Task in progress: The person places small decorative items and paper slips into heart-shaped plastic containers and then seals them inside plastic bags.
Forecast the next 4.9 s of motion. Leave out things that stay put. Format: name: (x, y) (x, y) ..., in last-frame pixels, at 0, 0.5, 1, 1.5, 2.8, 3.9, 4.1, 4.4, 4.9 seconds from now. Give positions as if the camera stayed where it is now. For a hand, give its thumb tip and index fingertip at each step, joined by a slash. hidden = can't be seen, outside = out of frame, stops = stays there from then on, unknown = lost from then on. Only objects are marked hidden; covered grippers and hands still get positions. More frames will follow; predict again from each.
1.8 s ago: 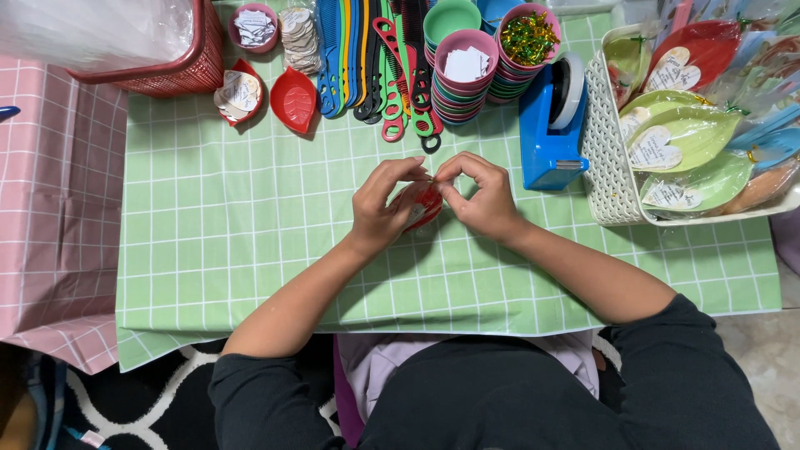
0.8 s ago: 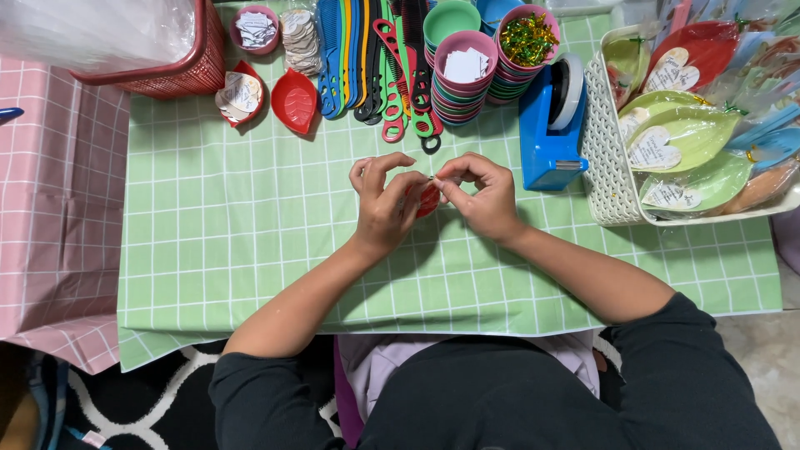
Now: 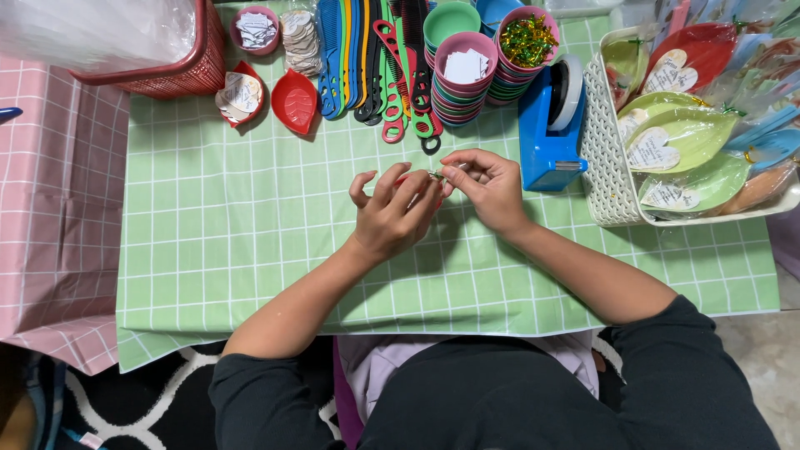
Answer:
wrapped red leaf dish with heart tag and twist tie: (418, 195) (441, 197) (607, 172) outside (754, 99) stops
small clear plastic bag: hidden hidden hidden hidden hidden (22, 56) (69, 75) (413, 153) (446, 210)
left hand: (432, 183)/(434, 188) (434, 196)/(442, 188) (429, 189)/(422, 151) (427, 198)/(421, 150) (311, 110)/(302, 91) outside outside (394, 153)/(394, 149) (411, 172)/(413, 175)
right hand: (442, 168)/(441, 161) (449, 162)/(446, 152) (675, 121)/(698, 118) outside (441, 210)/(431, 189) (447, 215)/(431, 190) (447, 215)/(431, 189) (473, 176)/(452, 176) (465, 184)/(467, 145)

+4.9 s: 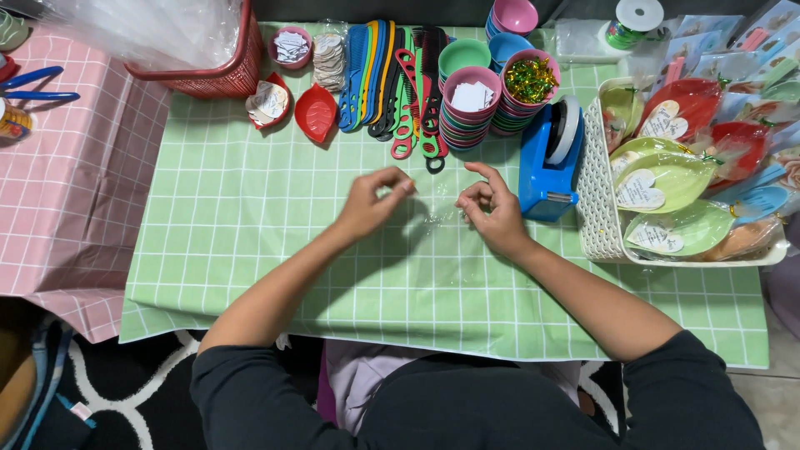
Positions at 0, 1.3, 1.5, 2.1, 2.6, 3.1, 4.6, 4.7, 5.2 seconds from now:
red leaf-shaped plastic dish: (315, 114) (315, 114) (315, 114) (317, 109) (337, 155) (403, 167) stops
heart-shaped printed paper tag: (270, 100) (294, 100) (313, 111) (318, 114) (361, 141) (403, 168) stops
small clear plastic bag: (440, 222) (443, 240) (443, 240) (443, 240) (443, 240) (443, 240) (445, 259) (448, 262) (428, 256)
left hand: (412, 184)/(414, 187) (282, 93)/(273, 79) (306, 107)/(302, 101) (333, 130)/(314, 128) (353, 195)/(348, 183) (407, 203)/(413, 188) (440, 207)/(444, 200) (441, 214)/(435, 210) (421, 202)/(412, 207)
right hand: (462, 200)/(467, 165) (455, 205)/(446, 189) (455, 205)/(446, 191) (454, 206)/(443, 193) (456, 207)/(446, 194) (457, 204)/(450, 194) (451, 214)/(458, 205) (452, 213)/(460, 213) (464, 207)/(455, 212)

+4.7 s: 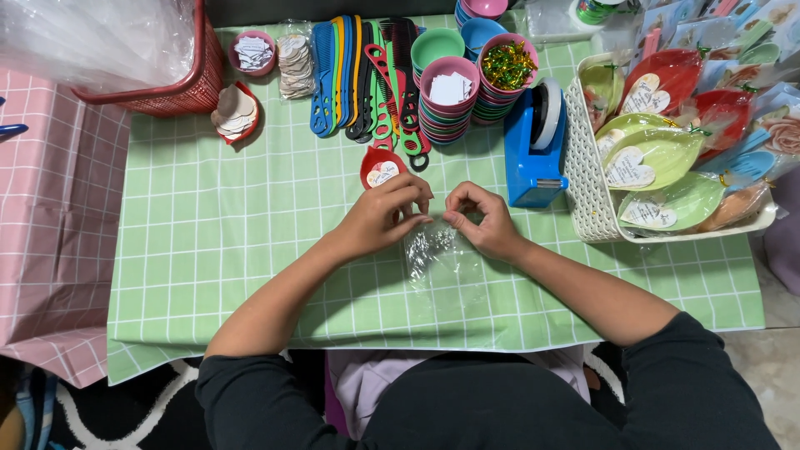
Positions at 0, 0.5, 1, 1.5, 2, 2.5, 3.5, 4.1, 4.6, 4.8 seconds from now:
red leaf-shaped plastic dish: (384, 174) (384, 174) (384, 174) (378, 177) (391, 197) (456, 119) (416, 117) (410, 126) stops
heart-shaped printed paper tag: (384, 175) (384, 175) (384, 175) (374, 178) (387, 198) (454, 122) (414, 124) (409, 133) stops
small clear plastic bag: (442, 264) (422, 260) (328, 200) (313, 196) (332, 191) (394, 215) (417, 182) stops
left hand: (430, 215)/(424, 212) (408, 206)/(399, 211) (311, 130)/(309, 140) (317, 140)/(319, 145) (323, 147)/(322, 144) (381, 160)/(381, 157) (394, 138)/(389, 138) (392, 136)/(374, 110) (398, 143)/(382, 113) (396, 141)/(385, 114)
right hand: (442, 212)/(449, 211) (453, 206)/(444, 212) (443, 204)/(436, 209) (396, 173)/(386, 161) (400, 176)/(397, 168) (490, 97)/(479, 70) (435, 99)/(423, 73) (428, 104)/(413, 81) stops

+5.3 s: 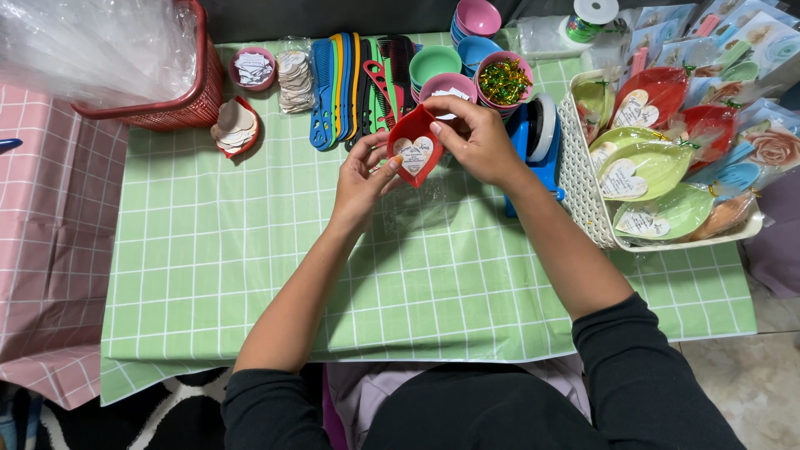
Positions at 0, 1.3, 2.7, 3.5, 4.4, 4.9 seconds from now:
red leaf-shaped plastic dish: (415, 148) (413, 150) (438, 194) (439, 197) (440, 203) (436, 209)
heart-shaped printed paper tag: (415, 155) (413, 160) (438, 203) (438, 207) (439, 212) (435, 217)
small clear plastic bag: (420, 198) (420, 191) (442, 219) stops
left hand: (402, 159)/(392, 134) (396, 155)/(390, 131) (422, 177)/(428, 159) (421, 184)/(427, 162) (416, 182)/(427, 167) (415, 185)/(422, 169)
right hand: (432, 122)/(418, 105) (420, 134)/(417, 100) (462, 171)/(457, 161) (460, 172)/(454, 164) (462, 171)/(456, 174) (464, 174)/(462, 176)

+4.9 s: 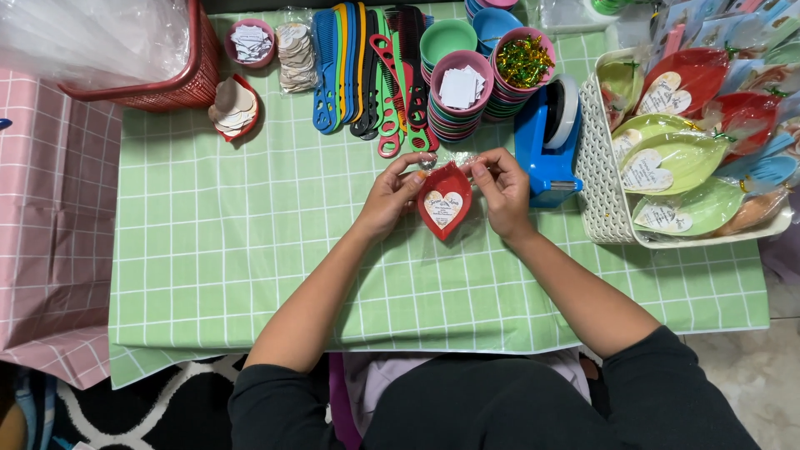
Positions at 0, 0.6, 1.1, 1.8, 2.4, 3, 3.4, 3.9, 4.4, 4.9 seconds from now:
red leaf-shaped plastic dish: (445, 200) (446, 200) (445, 206) (443, 210) (442, 216) (445, 208) (447, 205) (456, 203) (462, 204) (463, 204)
heart-shaped printed paper tag: (444, 209) (445, 207) (442, 213) (441, 218) (439, 223) (443, 214) (445, 210) (452, 206) (458, 206) (460, 209)
small clear plastic bag: (446, 209) (447, 205) (445, 208) (443, 209) (442, 211) (448, 208) (449, 205) (456, 203) (463, 202) (464, 202)
left hand: (423, 175)/(431, 157) (418, 173)/(428, 143) (412, 172)/(422, 139) (413, 173)/(424, 140) (413, 169)/(421, 137) (440, 186)/(435, 159) (439, 184)/(434, 156) (436, 181)/(431, 162) (478, 175)/(461, 152) (483, 180)/(465, 162)
right hand: (475, 165)/(473, 166) (465, 168)/(461, 162) (460, 169)/(455, 168) (460, 169)/(454, 168) (461, 167)/(454, 168) (468, 162)/(485, 133) (470, 163)/(456, 155) (480, 157)/(460, 160) (493, 158)/(472, 159) (486, 159)/(466, 160)

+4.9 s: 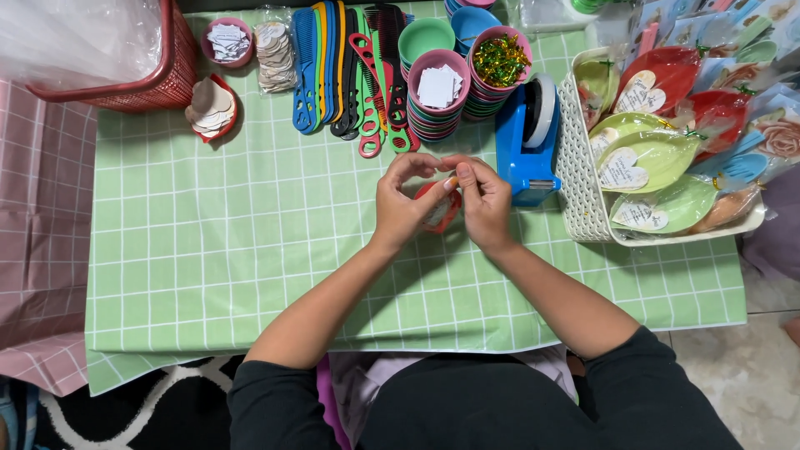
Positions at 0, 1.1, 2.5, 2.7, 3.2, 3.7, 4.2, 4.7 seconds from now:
heart-shaped printed paper tag: (436, 211) (426, 220) (426, 222) (428, 221) (430, 225) (438, 227) (434, 222) (439, 228)
small clear plastic bag: (440, 204) (433, 212) (432, 212) (433, 213) (434, 216) (438, 219) (435, 215) (440, 221)
left hand: (458, 181)/(441, 163) (443, 181)/(440, 173) (440, 178)/(431, 170) (446, 181)/(437, 173) (444, 183)/(442, 183) (444, 185)/(441, 170) (438, 183)/(433, 171) (444, 186)/(443, 181)
right hand: (461, 161)/(442, 161) (453, 168)/(437, 172) (452, 175)/(438, 184) (452, 175)/(442, 183) (451, 179)/(445, 191) (449, 182)/(439, 188) (451, 179)/(440, 185) (454, 179)/(444, 190)

